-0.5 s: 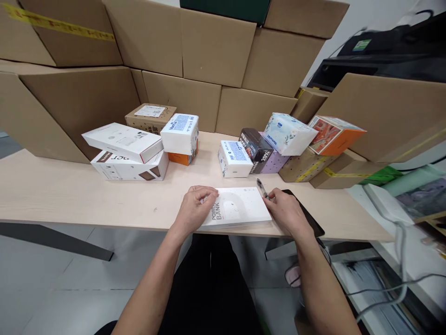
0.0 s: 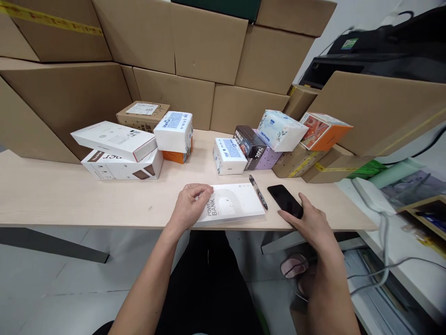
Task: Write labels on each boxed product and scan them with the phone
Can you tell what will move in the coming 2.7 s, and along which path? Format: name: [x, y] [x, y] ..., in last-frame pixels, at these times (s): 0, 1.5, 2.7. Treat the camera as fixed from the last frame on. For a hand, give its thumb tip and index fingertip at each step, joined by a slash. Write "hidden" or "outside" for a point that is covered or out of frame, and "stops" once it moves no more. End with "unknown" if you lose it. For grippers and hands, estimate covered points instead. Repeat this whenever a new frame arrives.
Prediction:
black smartphone: [288, 203] [265, 205] [291, 204]
right hand: [282, 209]/[300, 194] [260, 217]/[263, 203] [245, 227]/[243, 208]

